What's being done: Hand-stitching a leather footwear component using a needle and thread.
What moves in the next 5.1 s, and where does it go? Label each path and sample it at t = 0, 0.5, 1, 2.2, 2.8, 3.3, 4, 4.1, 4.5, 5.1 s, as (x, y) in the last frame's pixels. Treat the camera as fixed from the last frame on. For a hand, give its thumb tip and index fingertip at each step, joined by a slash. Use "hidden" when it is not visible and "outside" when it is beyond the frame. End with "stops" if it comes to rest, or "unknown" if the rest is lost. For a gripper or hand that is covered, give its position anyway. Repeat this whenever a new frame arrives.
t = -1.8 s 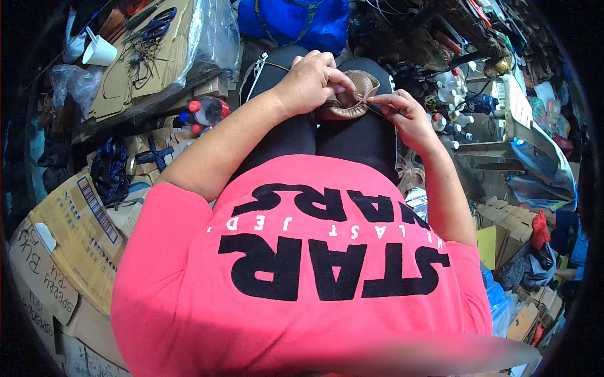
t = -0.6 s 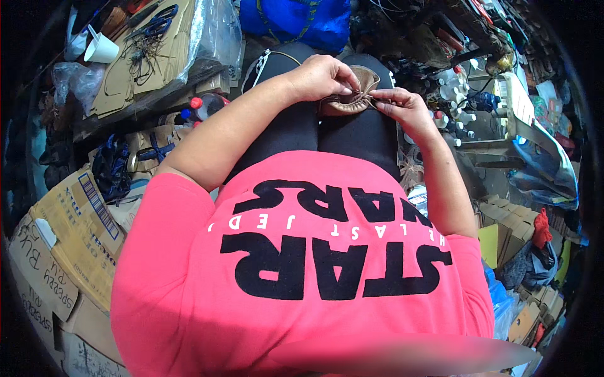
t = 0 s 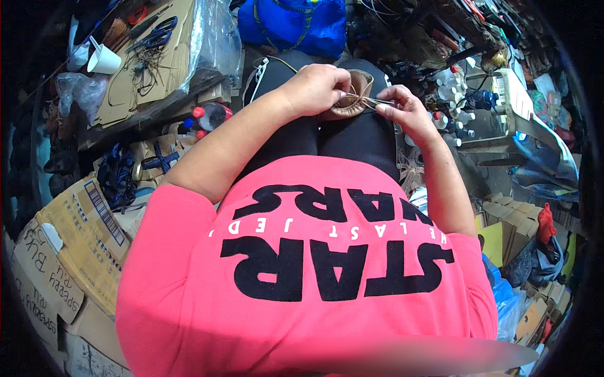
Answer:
long tan stitching thread: (363, 98) (370, 99) (350, 95) (345, 95) (369, 100) (365, 96) (349, 99) (352, 94) (341, 93) (354, 92)
metal stitching needle: (377, 101) (400, 82) hidden hidden hidden hidden hidden hidden hidden hidden
left hand: (341, 92)/(343, 89) (351, 97)/(348, 92) (292, 82)/(292, 79) (306, 89)/(305, 84) (359, 92)/(365, 75) (360, 98)/(359, 94) (352, 101)/(362, 97) (352, 96)/(362, 87) (298, 87)/(289, 86) (303, 21)/(302, 44)
right hand: (378, 106)/(381, 104) (405, 83)/(408, 80) (411, 109)/(410, 108) (382, 110)/(381, 111) (390, 102)/(387, 96) (374, 106)/(372, 99) (376, 104)/(368, 103) (371, 104)/(365, 101) (377, 108)/(382, 105) (426, 102)/(416, 112)

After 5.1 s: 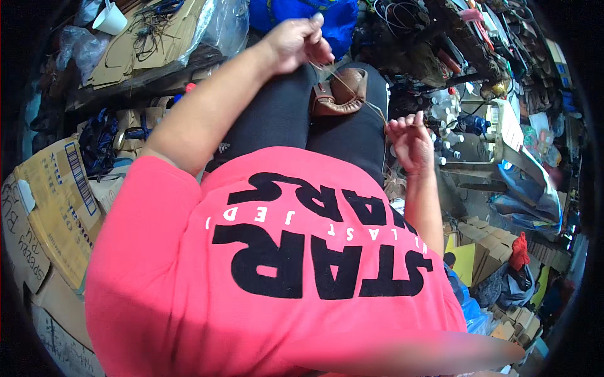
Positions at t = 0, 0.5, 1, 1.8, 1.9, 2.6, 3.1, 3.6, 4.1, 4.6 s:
long tan stitching thread: (353, 93) (296, 69) (293, 56) (364, 99) (364, 99) (363, 99) (364, 100) (354, 99) (355, 99) (358, 103)
left hand: (318, 16)/(312, 38) (343, 119)/(340, 105) (362, 96)/(364, 84) (353, 96)/(364, 97) (354, 97)/(365, 98) (353, 96)/(365, 98) (356, 99)/(368, 98) (332, 78)/(353, 75) (338, 91)/(346, 87) (337, 94)/(346, 91)
right hand: (421, 116)/(409, 124) (363, 96)/(371, 89) (362, 113)/(374, 119) (376, 121)/(372, 110) (377, 120)/(373, 110) (373, 117)/(370, 108) (372, 117)/(367, 107) (369, 122)/(366, 108) (371, 122)/(366, 107) (379, 119)/(367, 106)

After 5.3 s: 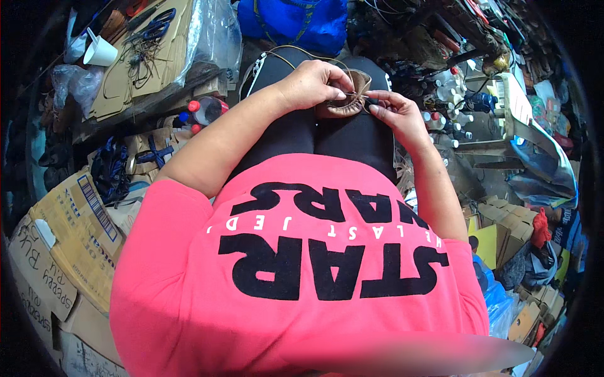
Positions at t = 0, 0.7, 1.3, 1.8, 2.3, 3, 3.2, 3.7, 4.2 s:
long tan stitching thread: (359, 96) (364, 100) (328, 61) (352, 87) (343, 91) (342, 90) (341, 89) (367, 98) (362, 96)
metal stitching needle: (366, 107) (374, 100) (389, 87) (404, 74) hidden hidden hidden hidden hidden
left hand: (341, 97)/(349, 90) (344, 94)/(345, 90) (339, 95)/(339, 90) (288, 40)/(287, 44) (154, 50)/(153, 48) (263, 71)/(258, 78) (220, 61)/(219, 55) (357, 96)/(356, 84) (354, 97)/(358, 95)
right hand: (371, 109)/(367, 96) (376, 110)/(379, 107) (372, 103)/(372, 101) (417, 75)/(409, 74) (442, 155)/(442, 145) (394, 115)/(397, 115) (425, 124)/(425, 118) (378, 99)/(376, 91) (370, 107)/(370, 101)

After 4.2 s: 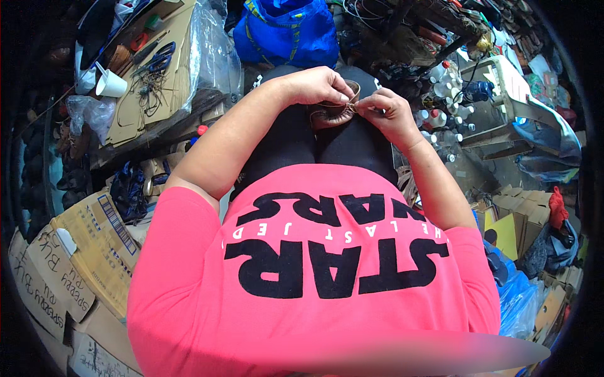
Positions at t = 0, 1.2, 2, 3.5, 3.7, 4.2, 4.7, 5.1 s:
long tan stitching thread: (353, 102) (349, 99) (278, 81) (356, 101) (356, 101) (357, 102) (357, 101) (322, 104)
left hand: (345, 104)/(350, 102) (311, 46)/(324, 69) (342, 126)/(336, 114) (346, 100)/(359, 98) (348, 98)/(359, 97) (353, 99)/(361, 97) (351, 102)/(360, 97) (298, 94)/(299, 84)
right hand: (362, 112)/(360, 106) (409, 71)/(394, 75) (355, 95)/(358, 85) (372, 113)/(368, 107) (370, 112)/(365, 105) (374, 110)/(368, 103) (369, 113)/(363, 105) (368, 113)/(363, 105)

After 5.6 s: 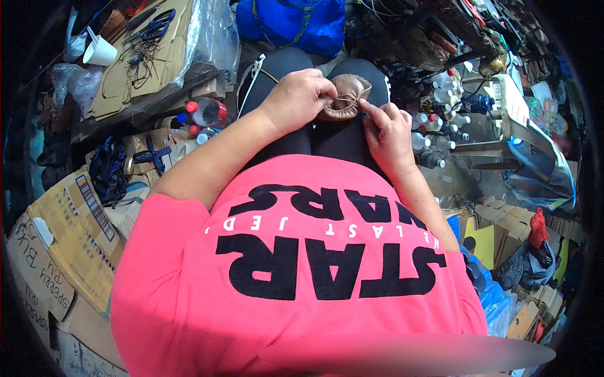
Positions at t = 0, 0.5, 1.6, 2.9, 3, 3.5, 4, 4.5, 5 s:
long tan stitching thread: (351, 100) (359, 99) (361, 100) (369, 102) (372, 102) (354, 94) (362, 98) (337, 90) (342, 94)
metal stitching needle: hidden (370, 108) hidden hidden (398, 89) hidden hidden hidden hidden
left hand: (322, 96)/(337, 90) (333, 94)/(342, 91) (339, 95)/(349, 92) (347, 95)/(347, 90) (350, 97)/(350, 92) (310, 88)/(312, 84) (345, 104)/(339, 103) (88, 74)/(86, 69) (284, 83)/(279, 83)
right hand: (369, 122)/(362, 104) (376, 116)/(368, 103) (381, 109)/(367, 100) (397, 107)/(399, 106) (409, 90)/(412, 88) (396, 106)/(393, 104) (383, 86)/(374, 93) (473, 164)/(476, 158) (407, 108)/(406, 115)

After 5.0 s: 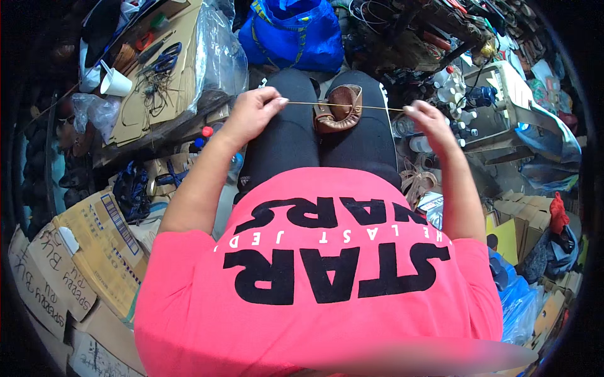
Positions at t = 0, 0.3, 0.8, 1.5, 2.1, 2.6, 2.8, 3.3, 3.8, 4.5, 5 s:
long tan stitching thread: (342, 106) (366, 109) (360, 107) (350, 109) (341, 102) (345, 102) (321, 105) (291, 117) (291, 115) (368, 119) (361, 108)
metal stitching needle: hidden hidden hidden hidden hidden hidden hidden hidden hidden (409, 107) (369, 118)
left hand: (286, 102)/(282, 103) (339, 100)/(343, 78) (355, 105)/(353, 104) (348, 110)/(357, 108) (303, 84)/(293, 90) (284, 53)/(286, 78) (241, 113)/(240, 117) (238, 205)/(241, 191) (238, 198)/(246, 188) (363, 108)/(357, 98) (354, 106)/(363, 104)
right hand: (406, 111)/(407, 118) (394, 107)/(388, 97) (369, 113)/(366, 106) (371, 112)/(365, 110) (381, 95)/(384, 95) (420, 92)/(416, 109) (420, 130)/(418, 119) (356, 96)/(358, 91) (363, 95)/(370, 98) (412, 121)/(419, 130) (380, 121)/(373, 114)

